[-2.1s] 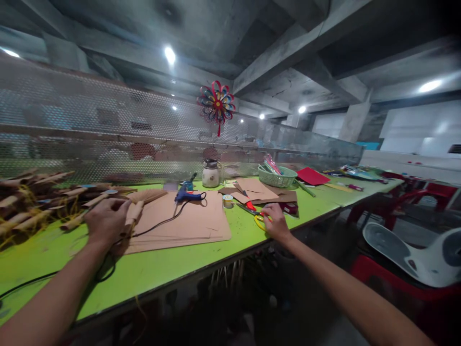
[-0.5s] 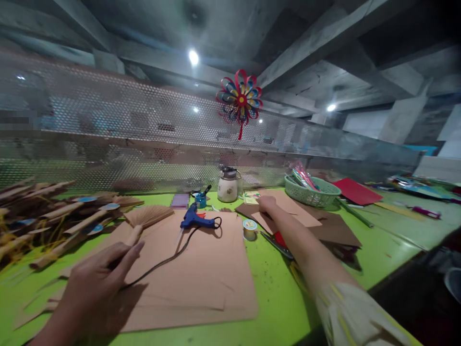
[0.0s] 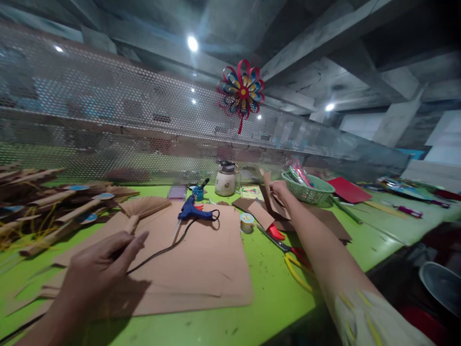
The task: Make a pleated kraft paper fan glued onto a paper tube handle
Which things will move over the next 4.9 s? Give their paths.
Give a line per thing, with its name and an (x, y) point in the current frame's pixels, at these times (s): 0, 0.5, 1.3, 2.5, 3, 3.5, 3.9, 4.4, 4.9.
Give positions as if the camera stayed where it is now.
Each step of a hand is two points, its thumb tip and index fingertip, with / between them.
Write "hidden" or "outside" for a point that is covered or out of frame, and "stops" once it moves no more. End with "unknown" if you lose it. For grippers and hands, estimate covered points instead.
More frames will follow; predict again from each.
large kraft paper sheet: (278, 195) (278, 189) (213, 270) outside outside (186, 331) (185, 319) (183, 317) (181, 317)
left hand: (144, 245)/(138, 251) (145, 243)/(140, 250) (148, 233)/(176, 239) outside outside outside outside outside outside

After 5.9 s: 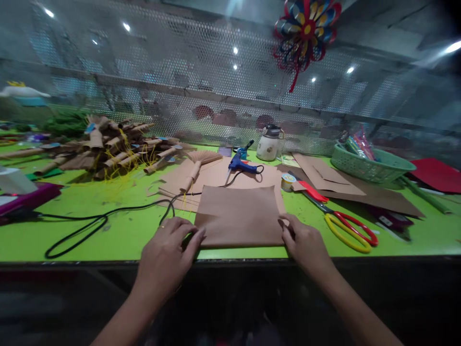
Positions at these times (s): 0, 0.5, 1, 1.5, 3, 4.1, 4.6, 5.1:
left hand: (202, 233)/(198, 234) (203, 235)/(197, 234) (198, 243)/(214, 239) (221, 279)/(226, 243) (218, 279)/(224, 248) (220, 277)/(227, 244) (195, 294)/(198, 252) (203, 278)/(210, 251)
right hand: (287, 229)/(280, 219) (287, 228)/(281, 220) (285, 228)/(278, 224) (286, 230)/(279, 226) (231, 290)/(227, 247) (279, 275)/(276, 241) (285, 275)/(280, 244) (242, 295)/(238, 250)

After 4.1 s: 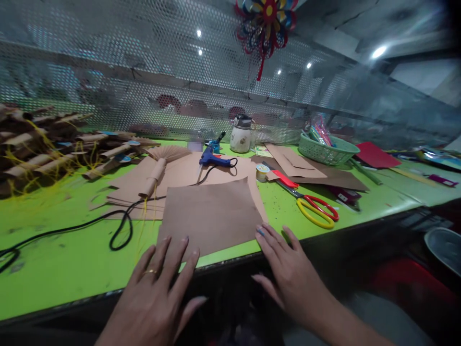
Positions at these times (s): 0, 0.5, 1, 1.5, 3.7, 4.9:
red-handled scissors: (283, 179) (283, 179) (283, 179) (283, 179) (295, 165) (311, 237)
left hand: (197, 289)/(201, 252) (166, 322)/(165, 270) (174, 300)/(181, 266) (175, 301)/(181, 265) (249, 221)/(235, 218) (241, 216)/(232, 219)
right hand: (259, 270)/(254, 236) (265, 268)/(258, 239) (222, 304)/(214, 257) (267, 270)/(265, 236) (294, 167)/(294, 171) (319, 236)/(302, 232)

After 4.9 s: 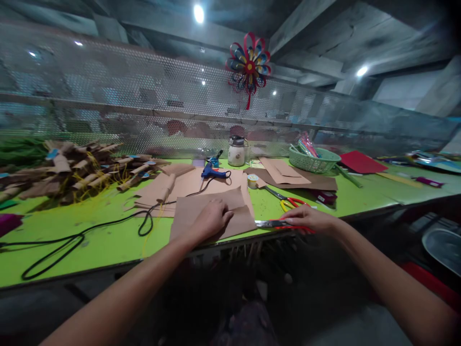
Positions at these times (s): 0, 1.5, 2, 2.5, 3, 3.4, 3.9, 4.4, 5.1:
red-handled scissors: (284, 225) (283, 241) (283, 244) (282, 245) (276, 247) (271, 247) (262, 248) (262, 249) (254, 252)
left hand: (232, 213)/(226, 216) (232, 224)/(237, 224) (232, 224)/(237, 223) (232, 224)/(237, 224) (233, 226)/(236, 225) (233, 226)/(237, 224) (233, 225)/(237, 224) (200, 231)/(202, 233) (194, 237)/(204, 233)
right hand: (288, 223)/(280, 224) (287, 237)/(276, 234) (290, 240)/(278, 237) (289, 241)/(277, 238) (282, 242)/(272, 239) (271, 241)/(262, 238) (266, 243)/(256, 240) (266, 242)/(256, 239) (262, 247)/(252, 244)

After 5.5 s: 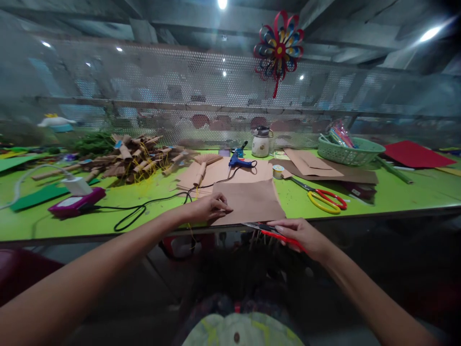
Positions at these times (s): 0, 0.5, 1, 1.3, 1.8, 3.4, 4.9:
red-handled scissors: (272, 233) (263, 234) (251, 235) (250, 237) (248, 237) (296, 164) (297, 172)
left hand: (227, 215)/(234, 212) (227, 215)/(234, 212) (227, 214)/(233, 212) (226, 214)/(233, 212) (216, 218)/(221, 217) (237, 214)/(232, 206) (185, 182)/(184, 184)
right hand: (278, 230)/(268, 227) (267, 230)/(258, 227) (254, 229)/(246, 226) (252, 231)/(245, 229) (251, 230)/(244, 228) (296, 160)/(298, 160) (267, 194)/(274, 191)

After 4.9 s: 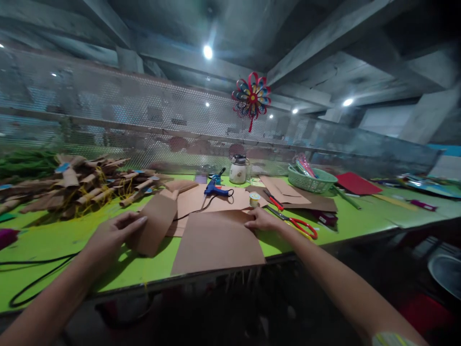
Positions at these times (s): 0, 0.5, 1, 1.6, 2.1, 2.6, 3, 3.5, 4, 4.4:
large kraft paper sheet: (219, 240) (259, 213) (287, 195) (293, 202) stops
kraft paper strip: (154, 222) (144, 230) (199, 231) (211, 224) (215, 232) (214, 258) (213, 248) (217, 243) (226, 236) (222, 227)
left hand: (150, 220)/(149, 222) (141, 219)/(143, 208) (185, 222)/(196, 217) (196, 191)/(196, 190) (215, 274)/(221, 234) unknown

